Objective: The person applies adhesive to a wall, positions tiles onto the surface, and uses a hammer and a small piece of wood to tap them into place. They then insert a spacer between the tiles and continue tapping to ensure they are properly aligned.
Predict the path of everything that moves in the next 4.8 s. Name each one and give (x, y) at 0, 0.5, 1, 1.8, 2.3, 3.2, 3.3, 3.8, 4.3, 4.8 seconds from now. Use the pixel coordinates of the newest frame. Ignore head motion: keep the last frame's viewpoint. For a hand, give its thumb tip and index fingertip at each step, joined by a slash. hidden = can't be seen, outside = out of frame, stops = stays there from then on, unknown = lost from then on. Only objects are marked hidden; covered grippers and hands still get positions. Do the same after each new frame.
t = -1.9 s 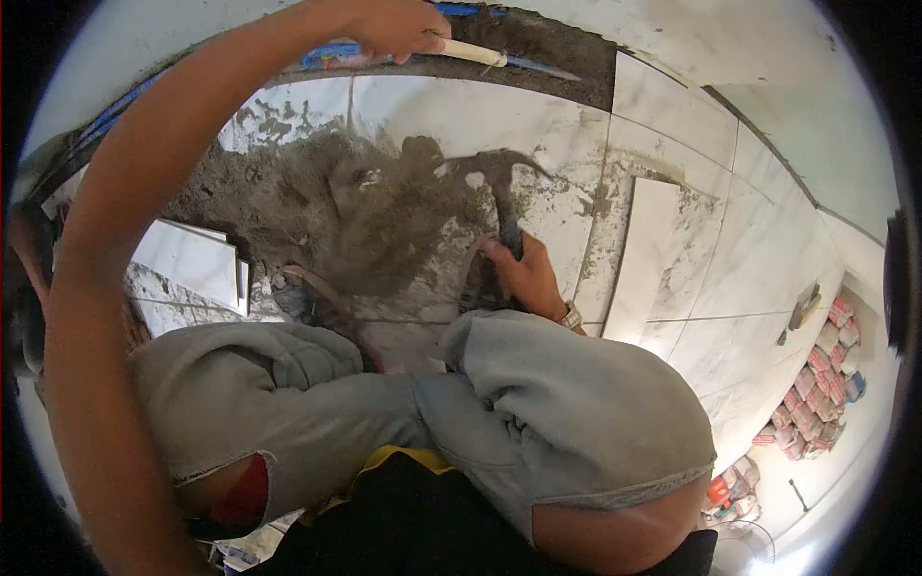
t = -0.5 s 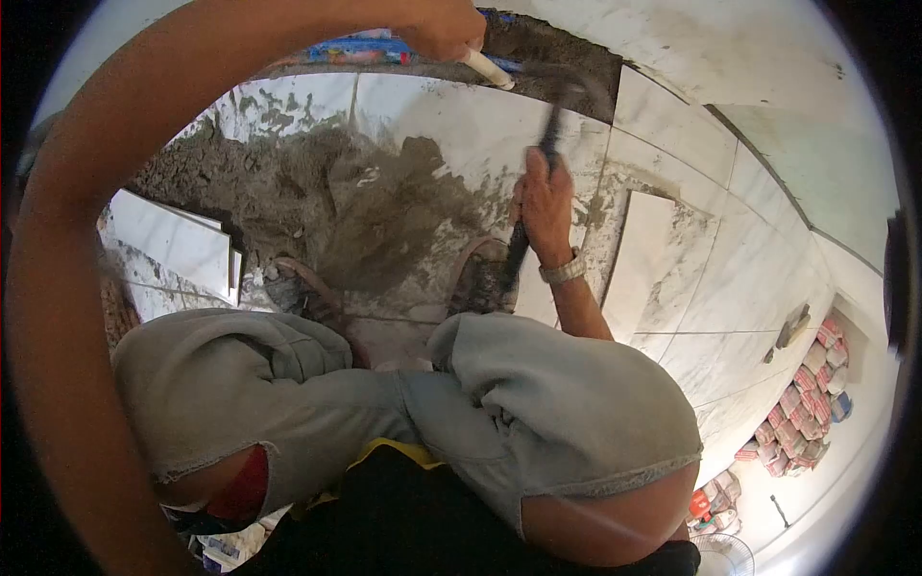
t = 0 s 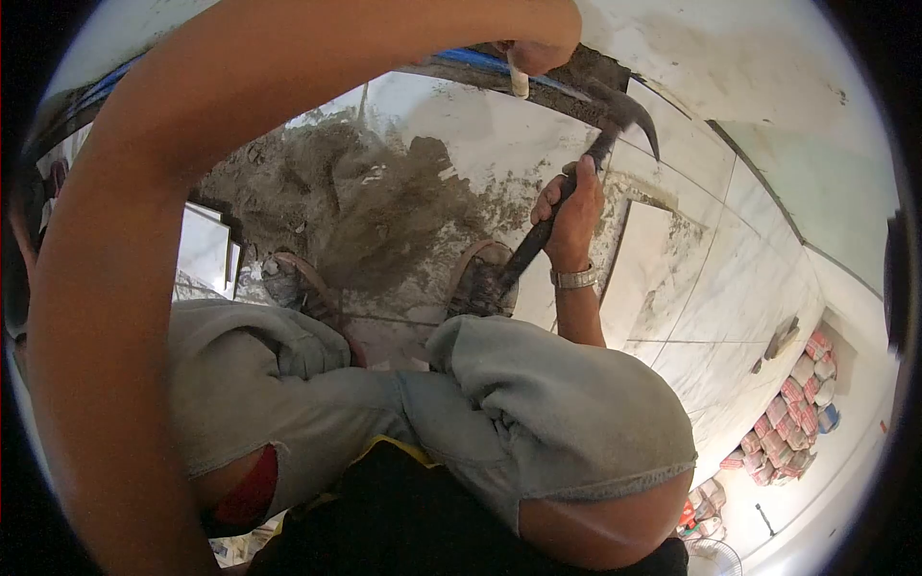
claw hammer with black handle: (588, 166) (588, 168) (594, 129) (551, 141) (553, 149) (595, 133) (594, 126) (580, 122) (566, 131) (580, 132)
cream-colored stick with a nail at its tip: (516, 69) (533, 72) (457, 51) (468, 61) (463, 37) (472, 49) (471, 51) (487, 45) (476, 50) (478, 52)
left hand: (520, 78)/(506, 53) (542, 90)/(494, 52) (448, 45)/(435, 50) (462, 61)/(458, 47) (444, 39)/(445, 37) (454, 50)/(441, 54) (455, 49)/(440, 53) (519, 75)/(439, 41) (468, 59)/(447, 45) (487, 73)/(438, 47)
right hand: (581, 158)/(558, 173) (589, 170)/(569, 188) (587, 138)/(568, 155) (543, 144)/(535, 174) (550, 153)/(534, 176) (589, 129)/(570, 153) (590, 123)/(571, 148) (577, 113)/(567, 144) (565, 127)/(556, 157) (578, 126)/(561, 152)

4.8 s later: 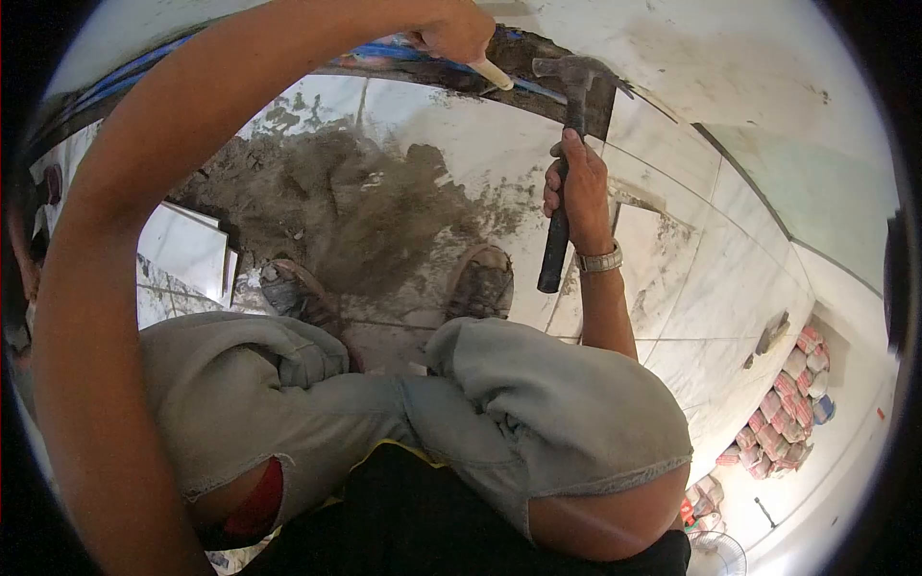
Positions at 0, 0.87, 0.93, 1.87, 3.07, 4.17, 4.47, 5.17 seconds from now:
claw hammer with black handle: (572, 138) (592, 124) (590, 120) (565, 102) (485, 79) (470, 113) (471, 118) (507, 124)
cream-colored stick with a nail at its tip: (475, 62) (466, 63) (460, 64) (437, 60) (352, 63) (358, 65) (367, 67) (397, 49)
left hand: (483, 83)/(436, 57) (445, 77)/(428, 59) (459, 65)/(435, 64) (430, 61)/(430, 57) (337, 70)/(338, 60) (344, 69)/(343, 57) (356, 71)/(346, 65) (388, 57)/(380, 50)
right hand: (570, 133)/(554, 158) (590, 118)/(573, 144) (586, 118)/(571, 144) (549, 105)/(555, 132) (470, 82)/(480, 114) (459, 108)/(476, 129) (461, 120)/(476, 142) (498, 126)/(493, 148)

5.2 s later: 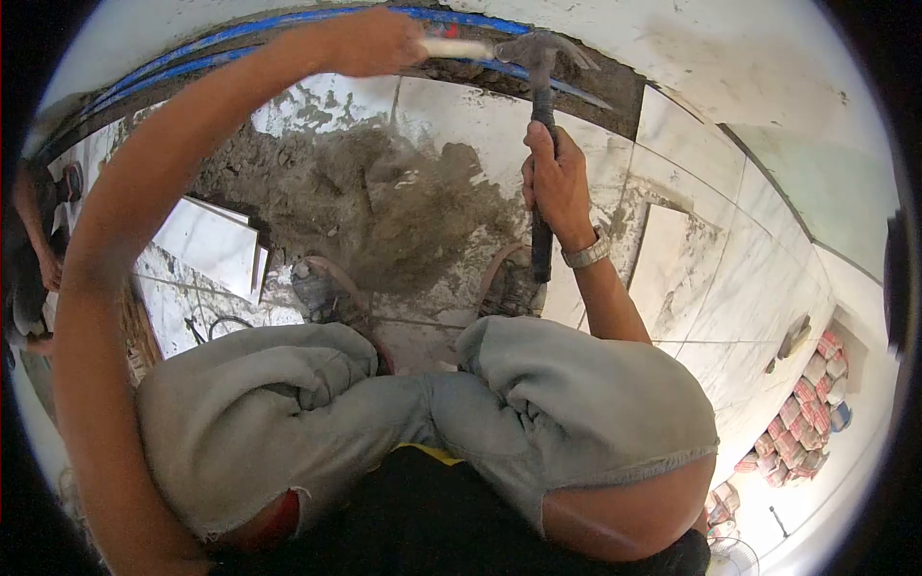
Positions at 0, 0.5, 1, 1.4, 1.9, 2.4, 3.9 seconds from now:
claw hammer with black handle: (543, 124) (564, 119) (556, 124) (545, 124) (552, 110) (526, 112) (532, 94)
cream-colored stick with a nail at its tip: (432, 48) (441, 73) (427, 72) (426, 69) (417, 62) (407, 60) (398, 53)
left hand: (424, 55)/(414, 49) (422, 74)/(420, 66) (418, 75)/(415, 67) (417, 75)/(411, 68) (409, 68)/(396, 65) (401, 61)/(387, 58) (394, 53)/(375, 50)
right hand: (536, 125)/(529, 147) (560, 116)/(545, 138) (553, 124)/(539, 148) (536, 112)/(542, 133) (534, 106)/(539, 131) (515, 100)/(526, 127) (521, 89)/(518, 114)

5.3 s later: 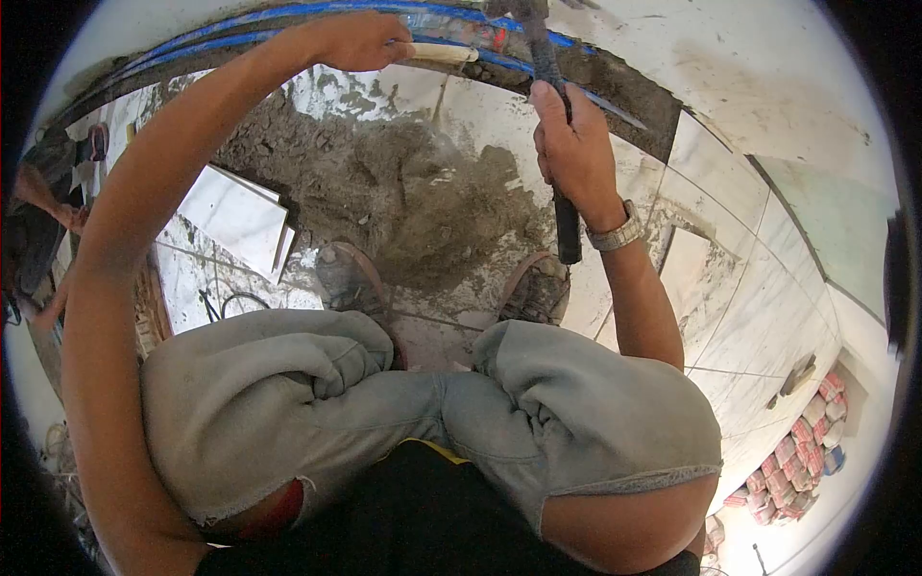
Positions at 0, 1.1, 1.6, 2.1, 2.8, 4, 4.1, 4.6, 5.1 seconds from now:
claw hammer with black handle: (552, 89) (547, 79) (517, 106) (546, 100) (546, 112) (503, 270) stops
cream-colored stick with a nail at its tip: (416, 50) (406, 49) (405, 56) (418, 50) (437, 50) (424, 156) stops
left hand: (411, 51)/(397, 49) (399, 53)/(384, 51) (399, 61)/(389, 59) (406, 46)/(394, 48) (431, 53)/(408, 50) (499, 82)/(529, 84) (493, 82)/(518, 81) (308, 112)/(315, 100) (461, 83)/(470, 84)
right hand: (540, 90)/(545, 119) (531, 76)/(539, 108) (509, 96)/(524, 116) (529, 98)/(539, 122) (534, 108)/(536, 132) (515, 296)/(518, 262) (514, 297)/(518, 263) (509, 292)/(516, 262) (504, 290)/(515, 269)

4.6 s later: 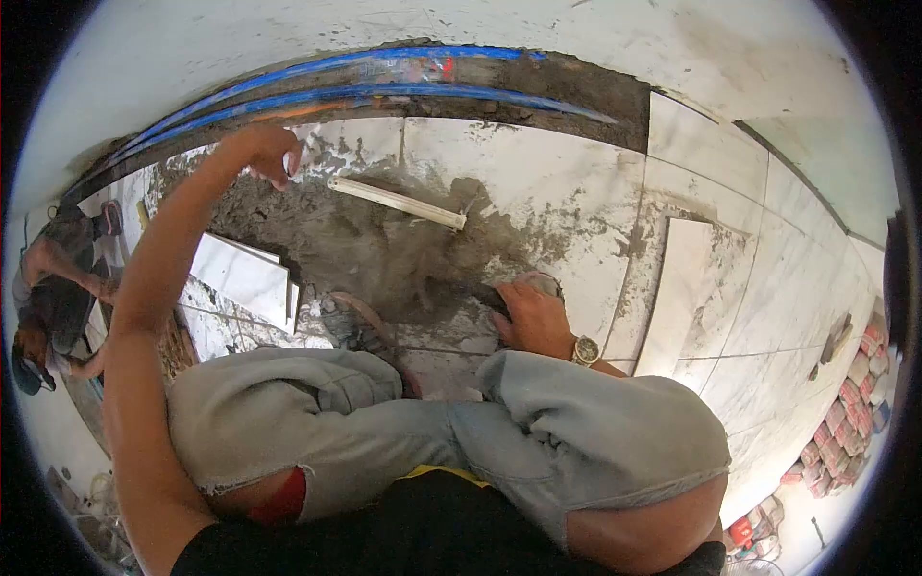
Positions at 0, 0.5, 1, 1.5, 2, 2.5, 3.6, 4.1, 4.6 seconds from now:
claw hammer with black handle: (487, 295) (483, 294) (485, 293) (581, 245) (628, 183) (642, 190) (650, 221) (656, 185) (649, 172)
cream-colored stick with a nail at its tip: (398, 202) (398, 202) (401, 202) (510, 96) (531, 95) (567, 106) (583, 130) (544, 96) (536, 99)
left hand: (285, 180)/(291, 167) (419, 122)/(429, 121) (372, 201)/(384, 176) (495, 98)/(492, 89) (521, 87)/(503, 88) (563, 110)/(537, 87) (573, 109)/(565, 102) (545, 80)/(521, 83) (513, 90)/(506, 93)
right hand: (497, 318)/(500, 288) (492, 316)/(500, 295) (496, 316)/(502, 295) (569, 264)/(572, 271) (625, 181)/(616, 205) (641, 179)/(628, 204) (645, 218)/(633, 245) (653, 183)/(639, 206) (639, 162)/(627, 192)

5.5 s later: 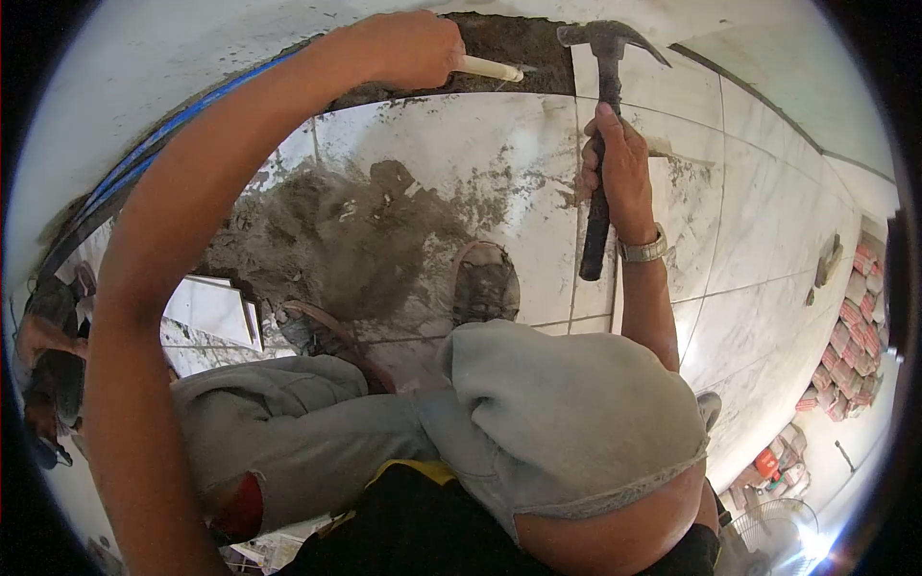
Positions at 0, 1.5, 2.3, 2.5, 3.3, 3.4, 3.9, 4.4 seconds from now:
claw hammer with black handle: (608, 115) (605, 142) (574, 101) (553, 123) (610, 139) (609, 135) (635, 121) (603, 121)
cream-colored stick with a nail at its tip: (465, 63) (462, 34) (427, 76) (427, 82) (468, 67) (474, 61) (487, 70) (485, 73)
left hand: (447, 58)/(443, 60) (447, 44)/(454, 41) (412, 77)/(418, 71) (407, 89)/(419, 73) (441, 73)/(448, 58) (464, 65)/(470, 52) (480, 75)/(482, 63) (471, 75)/(480, 63)
right hand: (602, 108)/(588, 139) (603, 140)/(592, 175) (552, 94)/(566, 134) (545, 118)/(559, 147) (609, 139)/(593, 171) (612, 137)/(595, 167) (617, 114)/(617, 135) (580, 118)/(599, 132)

